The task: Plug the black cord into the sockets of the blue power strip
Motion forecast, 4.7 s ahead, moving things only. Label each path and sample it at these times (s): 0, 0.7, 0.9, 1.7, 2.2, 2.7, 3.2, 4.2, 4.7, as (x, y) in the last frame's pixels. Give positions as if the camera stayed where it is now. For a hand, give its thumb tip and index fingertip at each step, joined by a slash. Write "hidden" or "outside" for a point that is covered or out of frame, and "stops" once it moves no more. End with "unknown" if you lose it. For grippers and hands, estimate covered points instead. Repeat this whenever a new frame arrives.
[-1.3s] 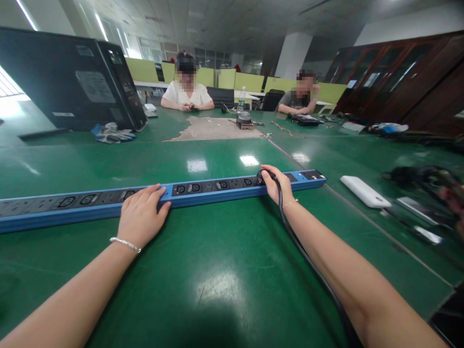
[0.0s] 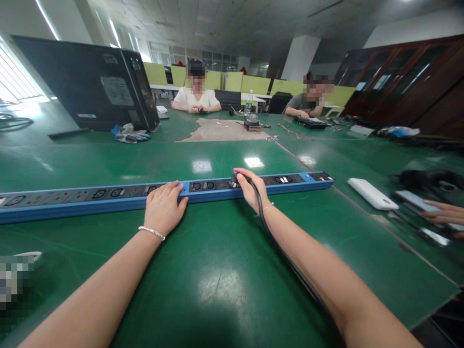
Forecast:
black power cord with plug: (236, 179) (222, 184) (224, 187) (227, 184) (211, 167) (178, 181) (179, 187) (125, 185) (133, 191)
left hand: (186, 197)/(183, 187) (185, 197)/(184, 187) (185, 197)/(184, 187) (224, 185)/(227, 178) (215, 170)/(212, 160) (183, 183)/(182, 175) (184, 188)/(182, 179) (131, 188)/(131, 177) (138, 191)/(141, 181)
right hand: (238, 174)/(233, 171) (218, 180)/(211, 176) (220, 186)/(215, 177) (233, 192)/(228, 177) stops

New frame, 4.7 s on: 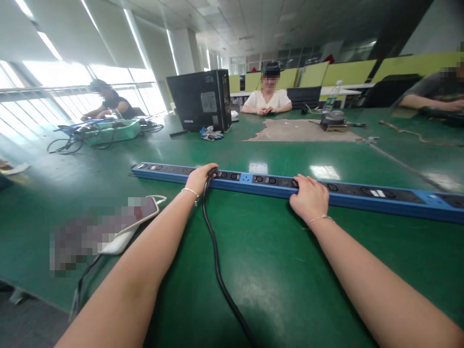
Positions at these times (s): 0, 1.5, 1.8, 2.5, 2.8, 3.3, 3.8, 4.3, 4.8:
black power cord with plug: (212, 173) (209, 165) (232, 169) (246, 176) (241, 165) (286, 176) (289, 178) (287, 182) (285, 180)
left hand: (215, 174)/(218, 167) (211, 168)/(212, 160) (233, 172)/(235, 164) (250, 179)/(252, 173) (244, 170)/(246, 161) (293, 179)/(292, 172) (292, 179)/(293, 173) (283, 183)/(287, 177) (279, 188)/(277, 176)
right hand: (297, 192)/(294, 178) (296, 192)/(295, 178) (296, 193)/(294, 178) (306, 194)/(304, 177) (308, 198)/(307, 178) (308, 197)/(308, 178) (308, 193)/(304, 172) (285, 193)/(285, 173) (281, 178)/(280, 175)

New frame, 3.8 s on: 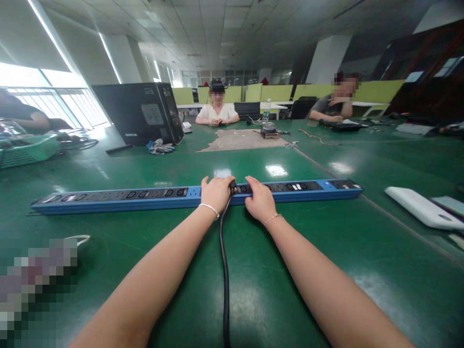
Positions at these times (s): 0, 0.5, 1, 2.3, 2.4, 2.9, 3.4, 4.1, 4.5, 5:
black power cord with plug: (232, 186) (231, 190) (229, 188) (282, 185) (281, 185) (327, 179) (318, 180) (316, 183) (335, 171) (331, 181)
left hand: (234, 187)/(235, 180) (227, 191)/(231, 185) (225, 197)/(223, 186) (232, 201)/(221, 184) stops
right hand: (250, 197)/(244, 178) (230, 201)/(227, 182) (225, 187)/(225, 184) (277, 185)/(273, 181) (276, 185)/(273, 181) (327, 176)/(325, 173) (317, 179)/(314, 177) (313, 183)/(309, 178) (338, 171)/(330, 166) (329, 178)/(327, 175)

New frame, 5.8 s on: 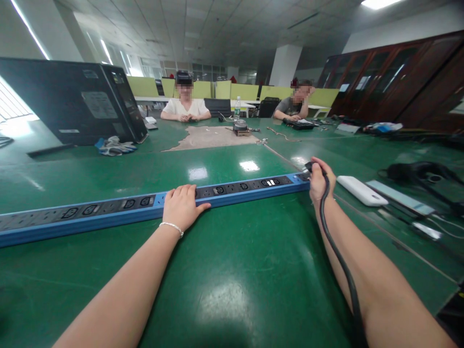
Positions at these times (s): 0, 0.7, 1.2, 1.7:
black power cord with plug: (310, 168) (288, 175) (288, 178) (271, 175)
right hand: (311, 167)/(306, 162) (287, 173)/(284, 170) (286, 177)/(282, 173) (275, 168)/(270, 165)

